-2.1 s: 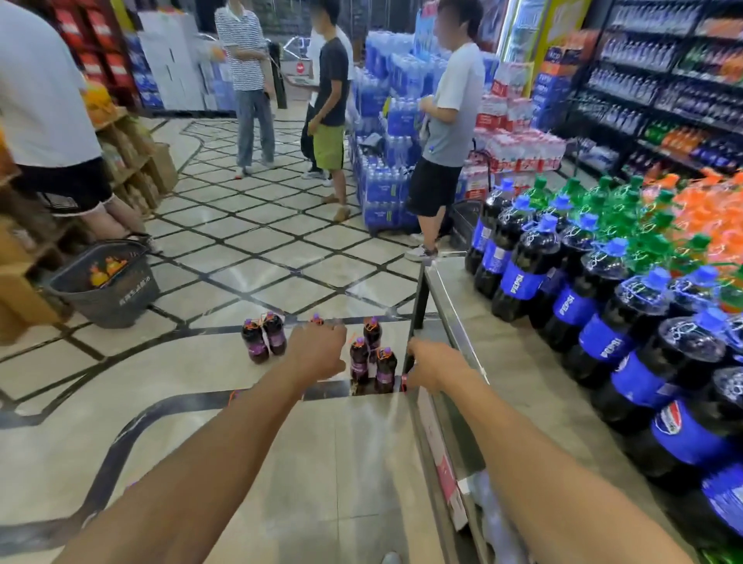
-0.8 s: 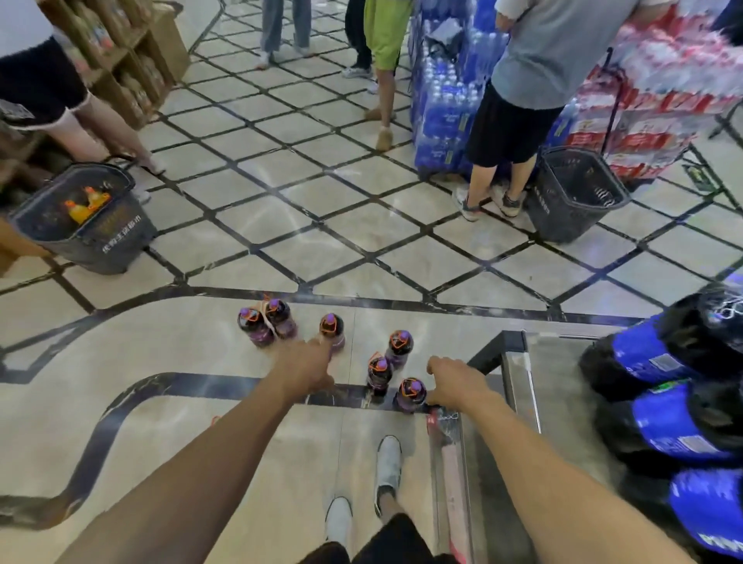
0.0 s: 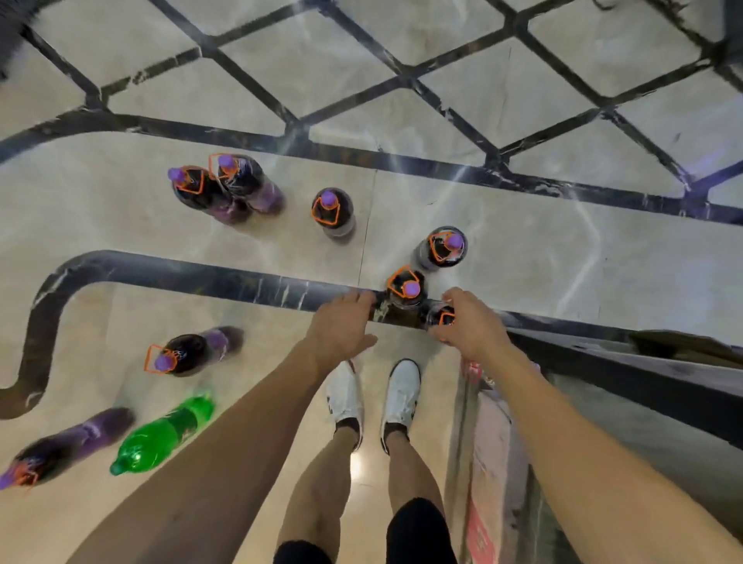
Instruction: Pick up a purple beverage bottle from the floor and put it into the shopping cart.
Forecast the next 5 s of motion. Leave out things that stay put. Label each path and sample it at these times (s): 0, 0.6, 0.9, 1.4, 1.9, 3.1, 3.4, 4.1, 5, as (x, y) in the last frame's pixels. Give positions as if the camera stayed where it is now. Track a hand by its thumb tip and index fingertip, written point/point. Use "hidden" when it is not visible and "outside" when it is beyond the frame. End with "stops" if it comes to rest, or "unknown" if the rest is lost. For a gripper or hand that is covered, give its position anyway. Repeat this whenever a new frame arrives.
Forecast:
purple soda bottle with orange handle: (405, 291) (414, 299) (406, 294) (385, 287) (375, 230) hidden hidden hidden hidden
left hand: (374, 338)/(368, 300) (403, 312)/(413, 269) (402, 305)/(405, 264) (382, 303)/(381, 259) (355, 319)/(359, 93) unknown
right hand: (432, 332)/(444, 306) (416, 313)/(416, 271) (411, 308)/(412, 266) (389, 303)/(389, 260) (391, 325)/(390, 134) unknown

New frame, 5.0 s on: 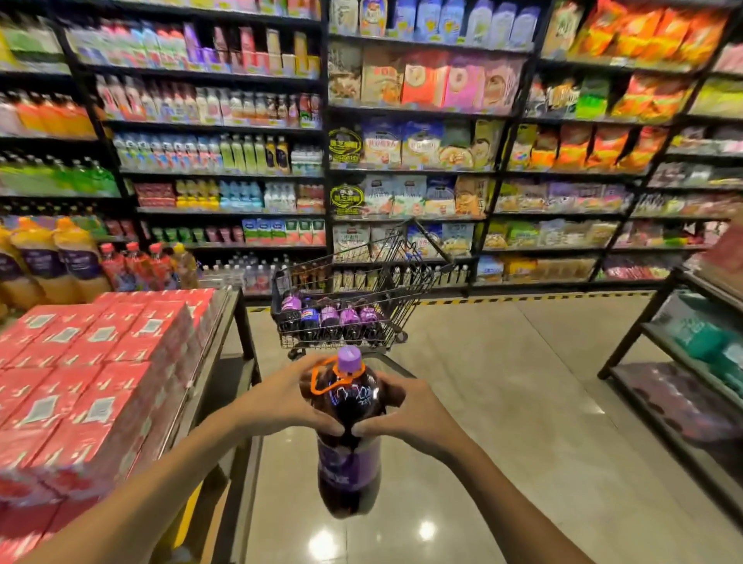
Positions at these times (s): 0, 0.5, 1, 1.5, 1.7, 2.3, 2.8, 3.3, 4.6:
purple soda bottle with orange handle: (348, 435) (355, 310) (345, 245) (355, 218) (357, 213) (356, 237) (366, 288) (368, 301) (369, 312)
left hand: (340, 431)/(346, 359) (351, 300)/(353, 258) (340, 231)/(342, 208) (355, 204)/(355, 186) (357, 198)/(355, 183) (353, 218)/(354, 207) (362, 266)/(361, 259) (359, 275)/(357, 274) (332, 265)/(330, 262)
right hand: (353, 427)/(356, 381) (361, 298)/(361, 271) (351, 234)/(349, 215) (357, 204)/(360, 194) (361, 204)/(361, 192) (358, 221)/(360, 215) (367, 268)/(366, 266) (364, 277)/(366, 276) (365, 269)/(366, 268)

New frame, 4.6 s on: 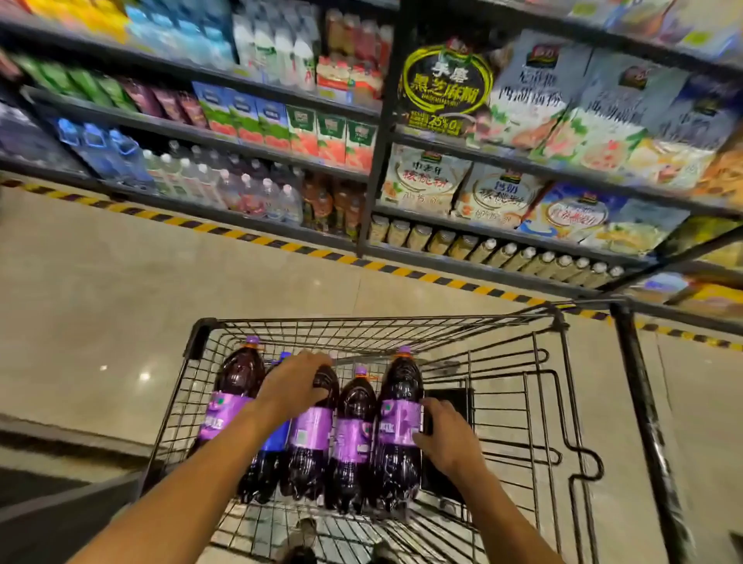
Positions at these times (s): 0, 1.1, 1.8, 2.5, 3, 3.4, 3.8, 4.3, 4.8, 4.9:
right hand: (411, 434)/(417, 407) outside unknown

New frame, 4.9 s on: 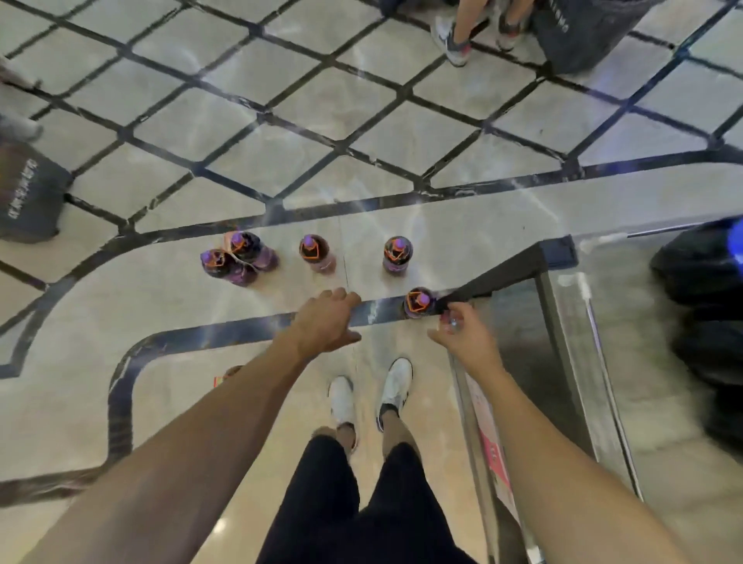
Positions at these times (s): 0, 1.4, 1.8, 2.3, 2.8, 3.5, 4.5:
purple soda bottle with orange handle: (418, 303) (391, 291) (380, 293) (381, 290) (416, 232) outside hidden
left hand: (359, 333)/(354, 300) (389, 295)/(387, 273) (378, 293)/(377, 274) (381, 280)/(384, 259) (398, 200)/(430, 151) outside unknown
right hand: (427, 336)/(443, 314) (397, 311)/(413, 294) (387, 306)/(400, 285) (388, 311)/(405, 281) (423, 296)/(477, 232) outside unknown

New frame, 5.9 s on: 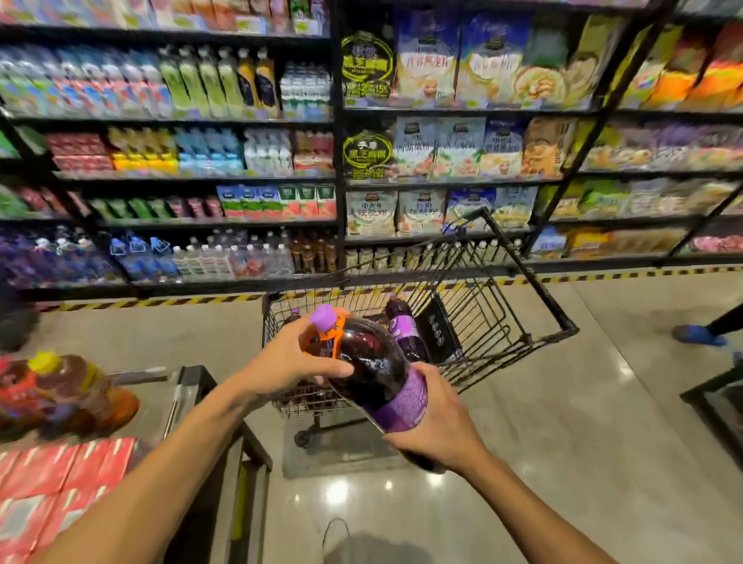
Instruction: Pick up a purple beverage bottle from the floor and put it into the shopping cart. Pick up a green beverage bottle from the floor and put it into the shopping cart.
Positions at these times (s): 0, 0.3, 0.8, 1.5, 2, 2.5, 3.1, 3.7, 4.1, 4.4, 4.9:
purple soda bottle with orange handle: (378, 381) (370, 302) (373, 270) (371, 325) (376, 335) (375, 340) (383, 347) (383, 347) (383, 347) (383, 347) hidden
left hand: (351, 369)/(351, 315) (349, 272)/(347, 241) (380, 228)/(366, 215) (376, 282)/(366, 281) (377, 295)/(373, 293) (371, 308)/(365, 300) (363, 300)/(365, 290) (332, 275)/(316, 263) (279, 310)/(253, 296) (179, 442)/(129, 434) outside
right hand: (381, 436)/(404, 364) (367, 342)/(393, 291) (366, 279)/(391, 260) (361, 322)/(383, 314) (363, 325)/(386, 325) (367, 340)/(375, 328) (389, 310)/(391, 299) (374, 261)/(368, 256) (335, 274)/(324, 263) (258, 330)/(241, 316) outside

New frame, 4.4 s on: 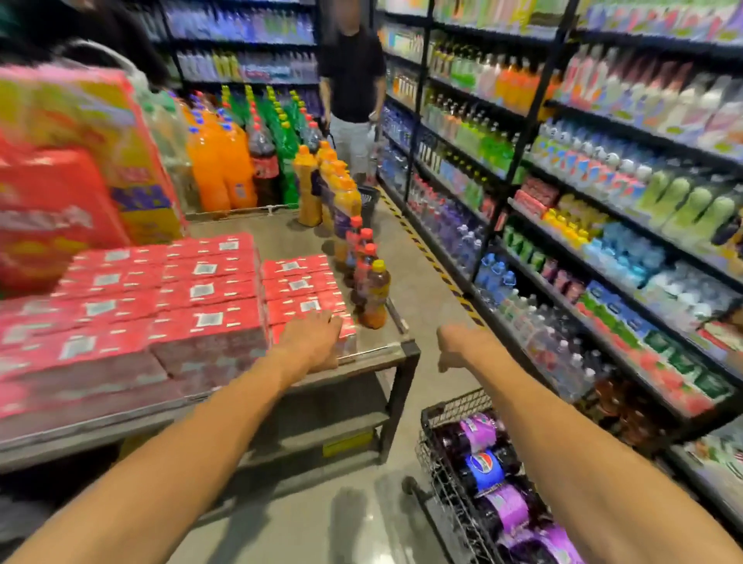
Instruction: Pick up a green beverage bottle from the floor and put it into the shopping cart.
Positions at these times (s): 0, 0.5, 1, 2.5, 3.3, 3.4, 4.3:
left hand: (338, 354)/(336, 324) (61, 416)/(29, 370) outside unknown
right hand: (441, 369)/(447, 350) (183, 357)/(183, 342) outside unknown

